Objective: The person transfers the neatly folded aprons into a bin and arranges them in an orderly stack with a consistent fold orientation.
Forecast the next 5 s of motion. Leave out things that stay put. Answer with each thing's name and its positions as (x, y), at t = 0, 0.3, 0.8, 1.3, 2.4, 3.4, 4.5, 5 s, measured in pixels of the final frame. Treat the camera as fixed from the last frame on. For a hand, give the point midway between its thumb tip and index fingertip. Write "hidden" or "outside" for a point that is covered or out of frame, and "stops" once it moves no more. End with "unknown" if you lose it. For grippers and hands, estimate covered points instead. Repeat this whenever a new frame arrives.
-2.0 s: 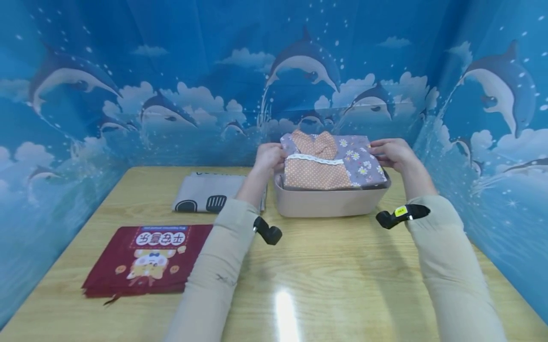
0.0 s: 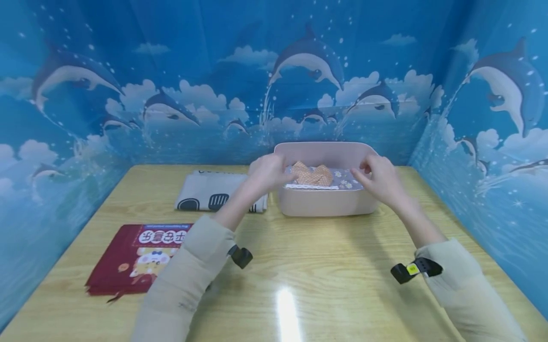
left hand: (289, 176) (290, 176) (262, 198) (240, 212) (186, 223) (127, 233) (110, 240) unknown
right hand: (356, 171) (352, 178) (325, 203) (303, 212) (246, 228) (220, 231) (209, 234) (213, 237)

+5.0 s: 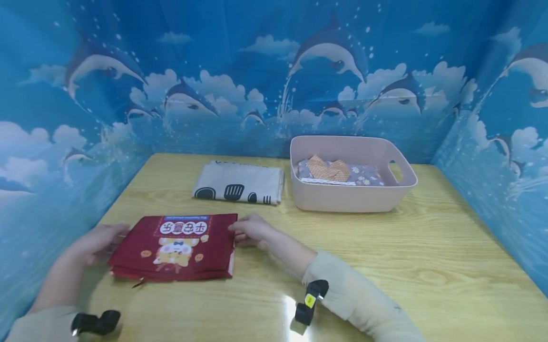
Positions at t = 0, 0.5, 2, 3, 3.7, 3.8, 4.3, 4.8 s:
red cartoon-print apron: (176, 246) (191, 239) (243, 229) (273, 229) (287, 222) (289, 222) (296, 210) (308, 197)
right hand: (228, 228) (243, 218) (293, 212) (326, 216) (342, 211) (344, 210) (352, 199) (367, 184)

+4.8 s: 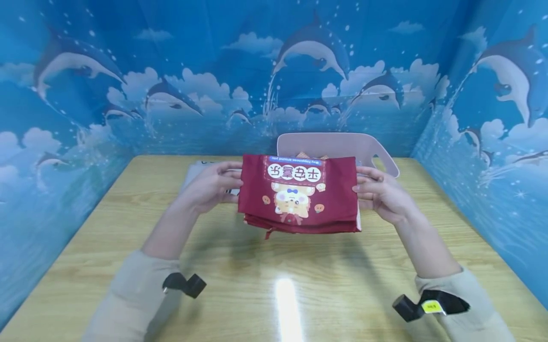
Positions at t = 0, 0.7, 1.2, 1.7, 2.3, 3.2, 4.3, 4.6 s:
red cartoon-print apron: (297, 193) (308, 181) (317, 174) (321, 166) (326, 160) (331, 154) (334, 152) (325, 171)
left hand: (245, 172) (256, 160) (267, 154) (271, 148) (277, 142) (283, 136) (288, 138) (286, 139)
right hand: (353, 178) (360, 167) (366, 160) (367, 152) (370, 141) (376, 135) stops

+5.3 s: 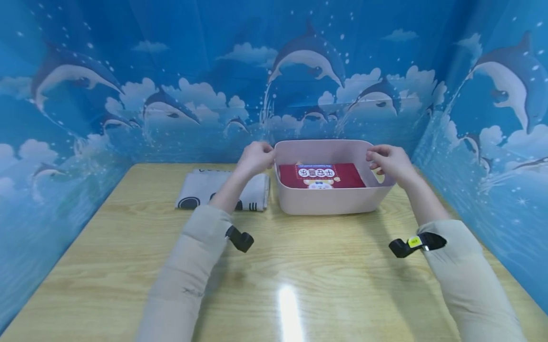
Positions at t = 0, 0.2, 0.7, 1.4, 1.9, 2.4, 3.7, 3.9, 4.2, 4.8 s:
left hand: (274, 155) (269, 161) (251, 171) (224, 185) (206, 187) (186, 184) (181, 184) (181, 184) (182, 187) (190, 189)
right hand: (368, 150) (363, 156) (354, 166) (330, 172) (298, 170) (273, 174) (246, 184) (252, 184) (254, 184) (255, 189)

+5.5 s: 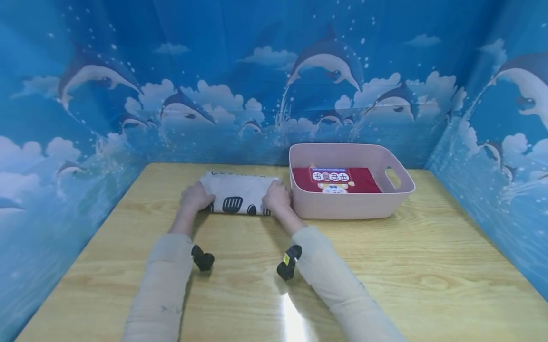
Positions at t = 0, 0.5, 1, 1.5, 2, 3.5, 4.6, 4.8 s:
white utensil-print apron: (237, 194) (232, 201) (228, 206) (224, 209) (222, 210) stops
left hand: (204, 191) (198, 203) (191, 204) (183, 203) (182, 203) (177, 203) (169, 199) (168, 198)

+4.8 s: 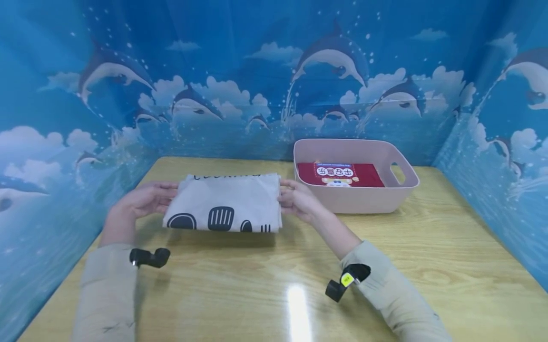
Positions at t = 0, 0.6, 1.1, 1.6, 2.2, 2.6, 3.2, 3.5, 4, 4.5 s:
white utensil-print apron: (226, 202) (228, 201) (236, 196) (246, 192) (261, 188) (266, 186) (281, 180) (288, 178) (300, 174) (308, 173)
left hand: (177, 189) (178, 184) (185, 181) (195, 176) (210, 173) (217, 172) (231, 164) (239, 162) (250, 158) (259, 156)
right hand: (277, 190) (280, 187) (289, 179) (298, 174) (312, 170) (318, 168) (332, 164) (340, 162) (351, 158) (360, 159)

